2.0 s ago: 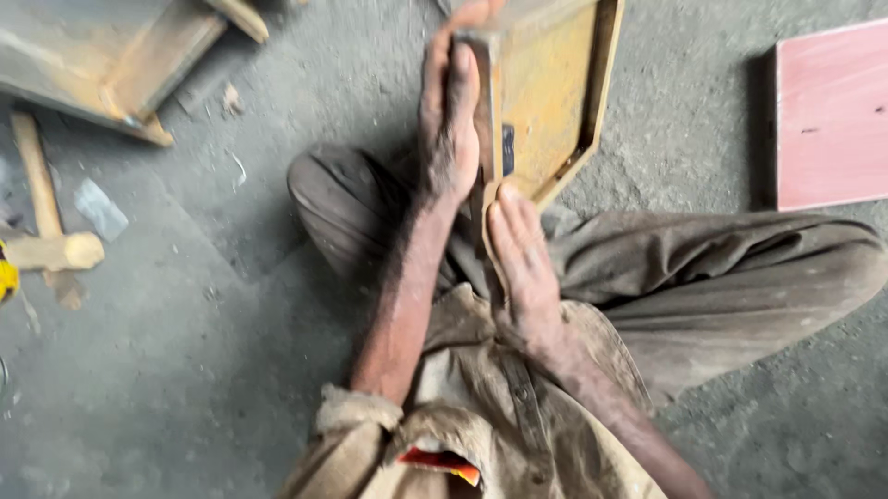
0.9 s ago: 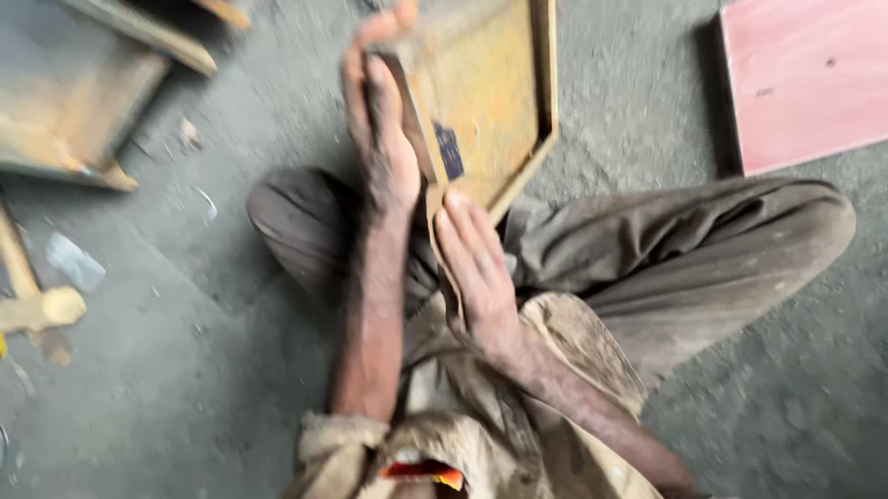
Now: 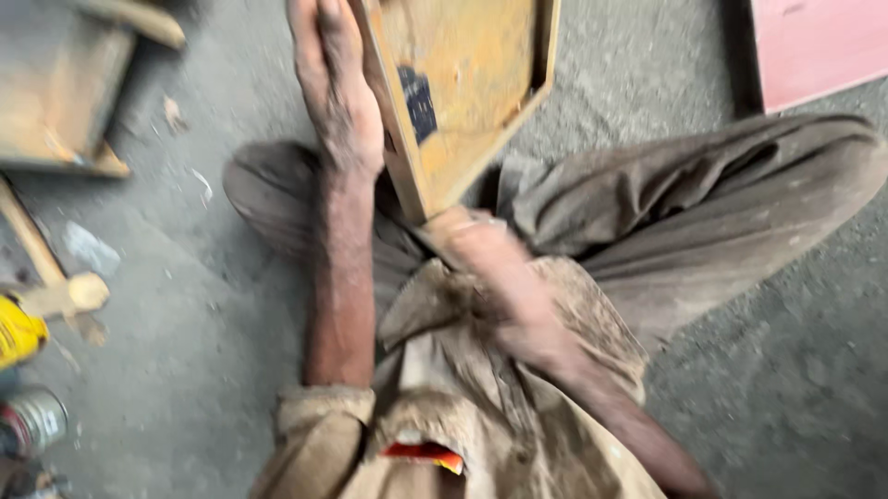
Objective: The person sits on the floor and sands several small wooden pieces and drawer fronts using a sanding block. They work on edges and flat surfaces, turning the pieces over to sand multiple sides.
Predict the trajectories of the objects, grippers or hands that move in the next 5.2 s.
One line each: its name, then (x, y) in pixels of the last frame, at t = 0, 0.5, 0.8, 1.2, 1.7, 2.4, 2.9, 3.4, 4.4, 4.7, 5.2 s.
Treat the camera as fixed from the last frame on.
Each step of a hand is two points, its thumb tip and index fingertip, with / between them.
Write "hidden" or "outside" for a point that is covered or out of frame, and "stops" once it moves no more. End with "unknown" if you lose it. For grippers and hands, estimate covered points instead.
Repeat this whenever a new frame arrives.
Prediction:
rusty yellow rimmed panel with black patch: (458, 72) (443, 59) (428, 37) (421, 32) (413, 24) (411, 35) (408, 31) (395, 27) (396, 25) (414, 30) (460, 56)
brown sandpaper piece: (447, 233) (557, 74) outside outside outside (540, 67) (546, 75) outside outside outside (569, 34)
left hand: (329, 17)/outside (375, 38)/outside (377, 57)/outside (374, 49)/outside (343, 25)/outside (330, 28)/outside (324, 15)/outside outside (321, 7)/outside (354, 37)/outside (419, 83)/outside
right hand: (480, 270)/(460, 237) (558, 103)/(571, 64) (531, 12)/outside outside outside (542, 51)/(540, 10) (565, 93)/(551, 67) outside outside (463, 10)/outside (568, 57)/(582, 10)

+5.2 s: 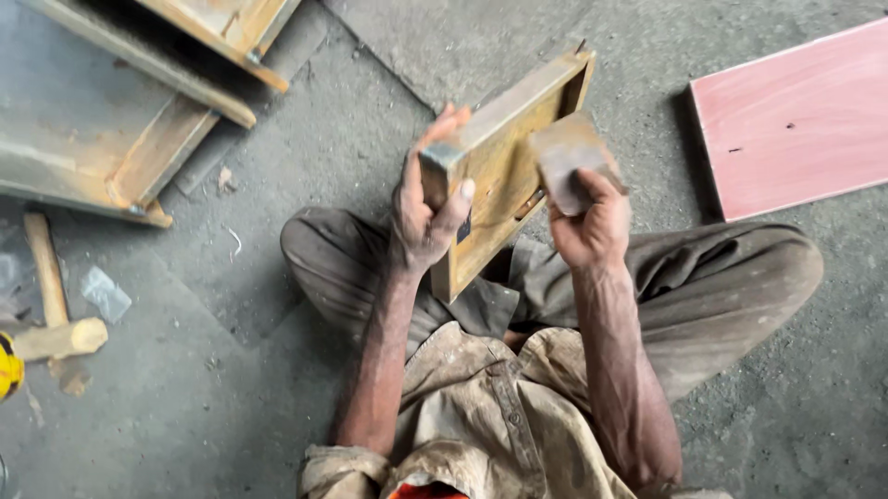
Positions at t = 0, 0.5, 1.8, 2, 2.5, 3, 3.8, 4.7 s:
rusty yellow rimmed panel with black patch: (502, 169) (559, 184) (568, 176) (572, 185) (567, 182) (579, 177) (556, 165) (555, 157)
brown sandpaper piece: (573, 159) (586, 159) (539, 198) (593, 154) (551, 170) (536, 225) hidden hidden
left hand: (470, 185)/(451, 125) (530, 239)/(518, 175) (524, 234)/(505, 167) (528, 246)/(513, 179) (537, 232)/(518, 164) (537, 246)/(521, 165) (539, 235)/(544, 155) (548, 219)/(553, 139)
right hand: (573, 175)/(583, 144) (595, 132)/(586, 121) (552, 179)/(544, 165) (594, 137)/(578, 126) (575, 144)/(566, 131) (551, 194)/(539, 166) (519, 282)/(503, 248) (517, 276)/(494, 252)

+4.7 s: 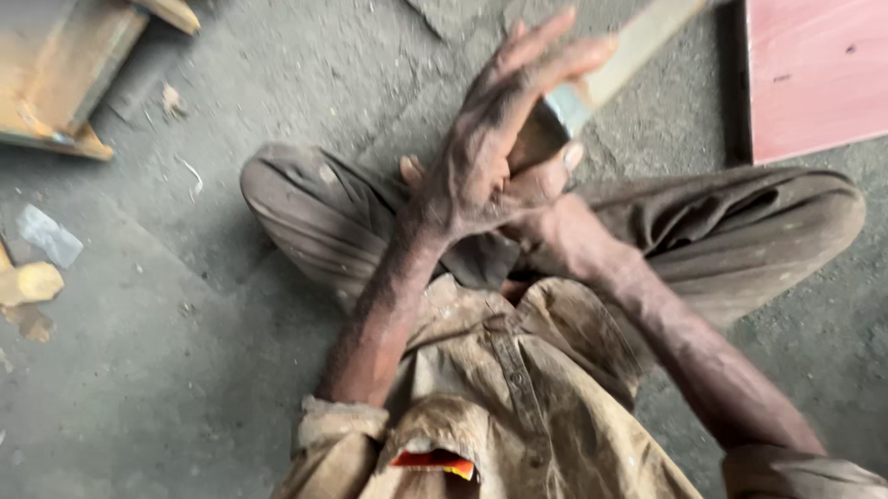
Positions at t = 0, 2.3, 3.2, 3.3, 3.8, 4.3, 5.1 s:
rusty yellow rimmed panel with black patch: (594, 86) hidden (546, 61) (549, 70) (533, 66) (523, 87) (498, 93)
right hand: (520, 223)/(495, 197) (585, 90)/(558, 66) (561, 40)/outside (572, 8)/outside (537, 19)/outside (546, 33)/(557, 20) (504, 89)/(513, 94)

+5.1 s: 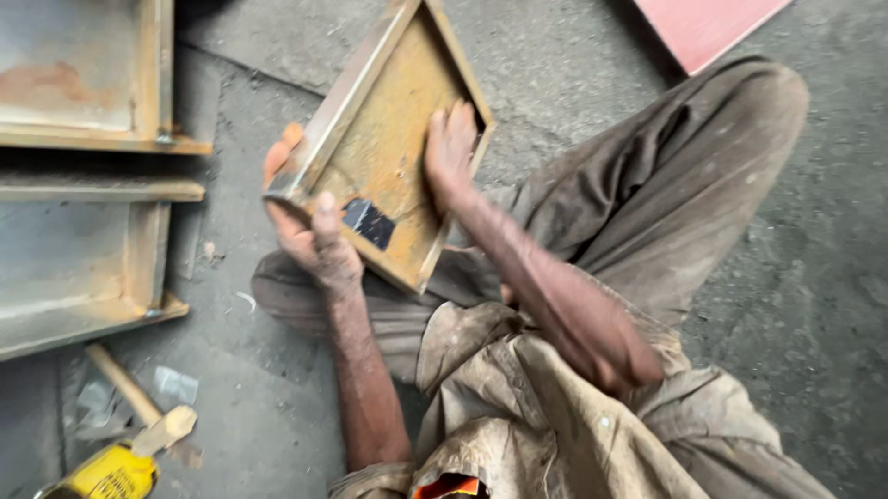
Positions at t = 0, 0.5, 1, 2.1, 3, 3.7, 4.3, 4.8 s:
rusty yellow rimmed panel with black patch: (388, 146) (387, 143) (375, 135) (377, 128) (373, 138) (401, 146) (421, 131) (408, 132)
brown sandpaper piece: hidden hidden hidden hidden hidden (492, 208) (504, 240) (497, 255)
left hand: (329, 197)/(278, 151) (325, 193)/(273, 143) (310, 174)/(266, 128) (312, 154)/(278, 115) (319, 146)/(288, 108) (343, 152)/(322, 111) (412, 144)/(358, 91) (403, 156)/(356, 86)
right hand: (430, 122)/(449, 118) (416, 133)/(430, 97) (402, 117)/(385, 77) (383, 157)/(346, 129) (376, 188)/(337, 165) (468, 169)/(451, 170) (459, 209)/(424, 229) (467, 185)/(429, 211)

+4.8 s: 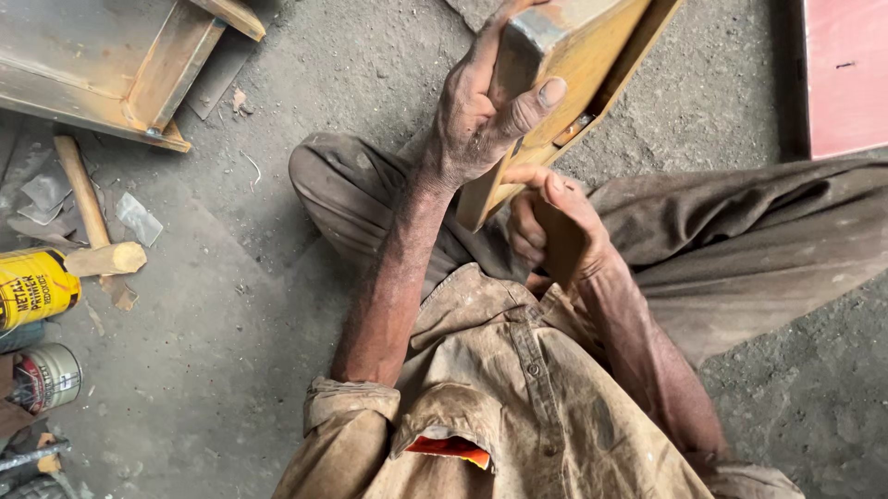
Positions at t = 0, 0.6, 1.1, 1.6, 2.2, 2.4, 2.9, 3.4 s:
rusty yellow rimmed panel with black patch: (562, 76) (576, 77) (575, 81) (545, 86) (528, 73) (523, 76) (514, 70) (508, 65)
brown sandpaper piece: (561, 243) (640, 197) (669, 180) (609, 179) (582, 115) (574, 99) hidden hidden
left hand: (549, 97)/(532, 0) (551, 100)/(568, 10) (534, 95)/(552, 8) (488, 76)/(497, 9) (467, 49)/outside (469, 50)/outside (452, 27)/(447, 6) (452, 10)/outside
right hand: (570, 162)/(513, 169) (629, 74)/(527, 109) (620, 108)/(537, 124) (640, 164)/(638, 141) (586, 148)/(592, 110) (571, 136)/(576, 89) (540, 94)/(549, 49) (523, 79)/(510, 48)

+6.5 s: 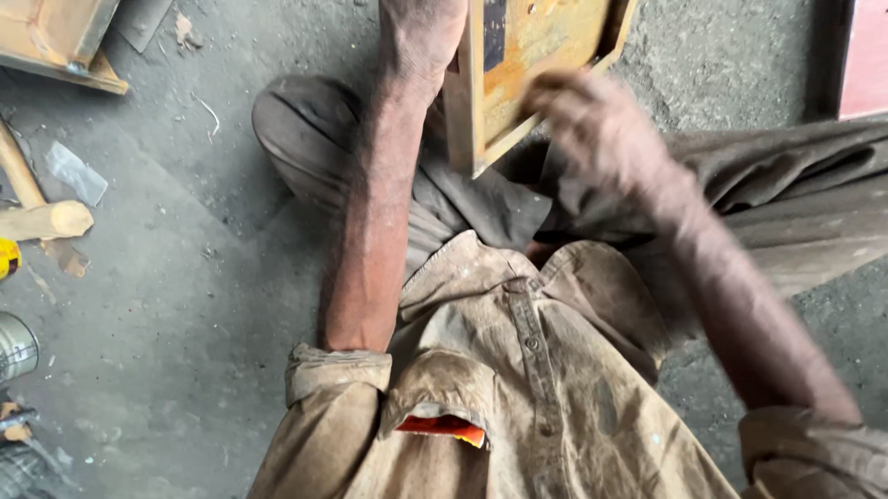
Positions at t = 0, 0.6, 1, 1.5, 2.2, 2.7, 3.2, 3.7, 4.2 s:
rusty yellow rimmed panel with black patch: (534, 35) (540, 31) (545, 28) (537, 0) (563, 4) outside (528, 22) (519, 27) (526, 30)
brown sandpaper piece: (544, 97) (525, 114) (554, 70) (576, 6) hidden hidden hidden hidden hidden
right hand: (536, 133)/(514, 112) (544, 137)/(524, 104) (568, 79)/(547, 53) (561, 23)/outside outside (545, 1)/outside (556, 23)/outside (518, 82)/(496, 25) (500, 119)/(478, 51)

